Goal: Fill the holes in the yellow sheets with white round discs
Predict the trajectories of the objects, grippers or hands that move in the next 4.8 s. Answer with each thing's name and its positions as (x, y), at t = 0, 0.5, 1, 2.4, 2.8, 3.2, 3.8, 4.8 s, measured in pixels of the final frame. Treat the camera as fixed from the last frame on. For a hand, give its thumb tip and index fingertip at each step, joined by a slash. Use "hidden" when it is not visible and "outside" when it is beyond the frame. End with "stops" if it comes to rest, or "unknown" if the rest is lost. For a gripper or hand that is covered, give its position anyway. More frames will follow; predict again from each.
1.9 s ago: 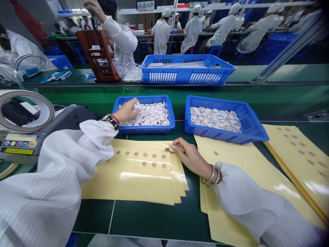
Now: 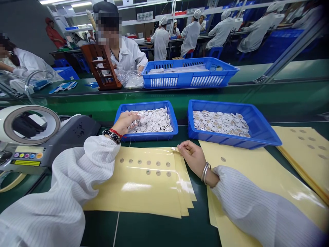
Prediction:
small yellow-handled blade tool: (178, 149) (179, 154) (176, 159) (174, 168) (168, 153) (167, 152) (167, 152) (166, 149)
handful of white round discs: (132, 122) (132, 126) (144, 161) (146, 161) stops
round gray sticker: (168, 164) (168, 164) (168, 164) (165, 174) (157, 154) stops
left hand: (141, 118)/(140, 116) (140, 120)/(140, 120) (157, 153)/(157, 155) (157, 155)/(158, 156) (157, 155)/(159, 155) (158, 155)/(159, 155) (157, 155)/(159, 155) (156, 154)/(158, 152)
right hand: (177, 146)/(179, 150) (175, 150)/(178, 153) (169, 158)/(175, 159) (165, 171)/(174, 165) (157, 152)/(166, 153) (156, 152)/(165, 154) (157, 152)/(166, 153) (158, 152)/(161, 150)

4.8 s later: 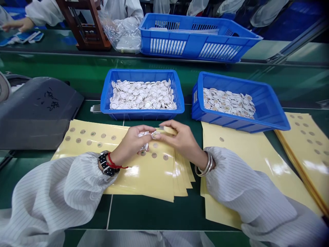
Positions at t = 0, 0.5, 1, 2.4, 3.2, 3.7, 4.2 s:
small yellow-handled blade tool: (168, 130) (174, 130) (192, 118) (171, 134) stops
white round disc: (155, 135) (168, 127) hidden hidden hidden hidden hidden
white round disc: hidden hidden (149, 131) (156, 136) stops
round gray sticker: (155, 135) (168, 127) hidden hidden hidden hidden hidden
round gray sticker: (166, 157) (166, 157) (166, 157) (157, 136) stops
left hand: (156, 135)/(157, 132) (148, 122)/(152, 129) (151, 129)/(151, 129) (160, 137)/(158, 132) stops
right hand: (158, 133)/(161, 130) (168, 130)/(167, 122) (183, 116)/(189, 116) (159, 135)/(168, 135) (157, 135)/(166, 135) stops

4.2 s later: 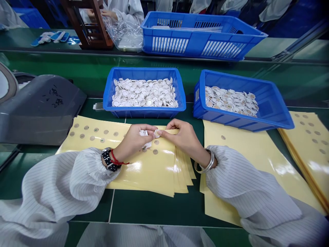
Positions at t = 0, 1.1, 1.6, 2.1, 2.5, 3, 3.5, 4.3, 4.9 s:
small yellow-handled blade tool: (170, 131) (239, 96) (166, 139) (170, 146) (163, 124) stops
handful of white round discs: (145, 139) (141, 134) (136, 133) (140, 130) (140, 133) (141, 133) (142, 134) stops
round gray sticker: (155, 152) (155, 152) (155, 152) (156, 154) (150, 122) stops
left hand: (162, 134)/(159, 131) (154, 124)/(147, 130) (142, 120)/(143, 118) (142, 117)/(148, 115) (143, 119)/(150, 126) (147, 118)/(150, 128) (146, 120)/(148, 131) (142, 122)/(150, 131) (142, 119)/(150, 132)
right hand: (158, 131)/(167, 132) (215, 99)/(221, 92) (163, 137)/(166, 139) (156, 149)/(167, 143) (152, 121)/(161, 125) stops

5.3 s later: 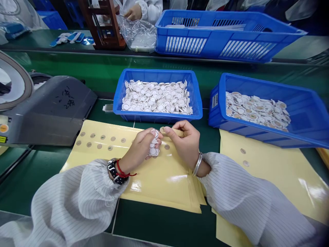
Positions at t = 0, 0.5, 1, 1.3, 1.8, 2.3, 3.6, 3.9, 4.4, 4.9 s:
left hand: (157, 131)/(161, 139) (157, 131)/(160, 137) (153, 124)/(160, 139) (153, 125)/(159, 140) (153, 126)/(157, 142) (151, 123)/(157, 135) (154, 131)/(163, 131) (154, 131)/(161, 137) stops

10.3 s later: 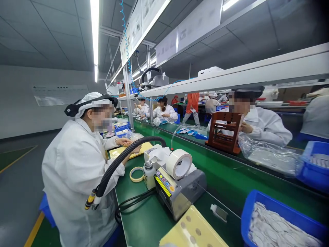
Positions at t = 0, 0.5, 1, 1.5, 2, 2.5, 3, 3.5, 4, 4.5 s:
white round disc: hidden hidden outside outside (214, 211) (211, 204) (208, 197) stops

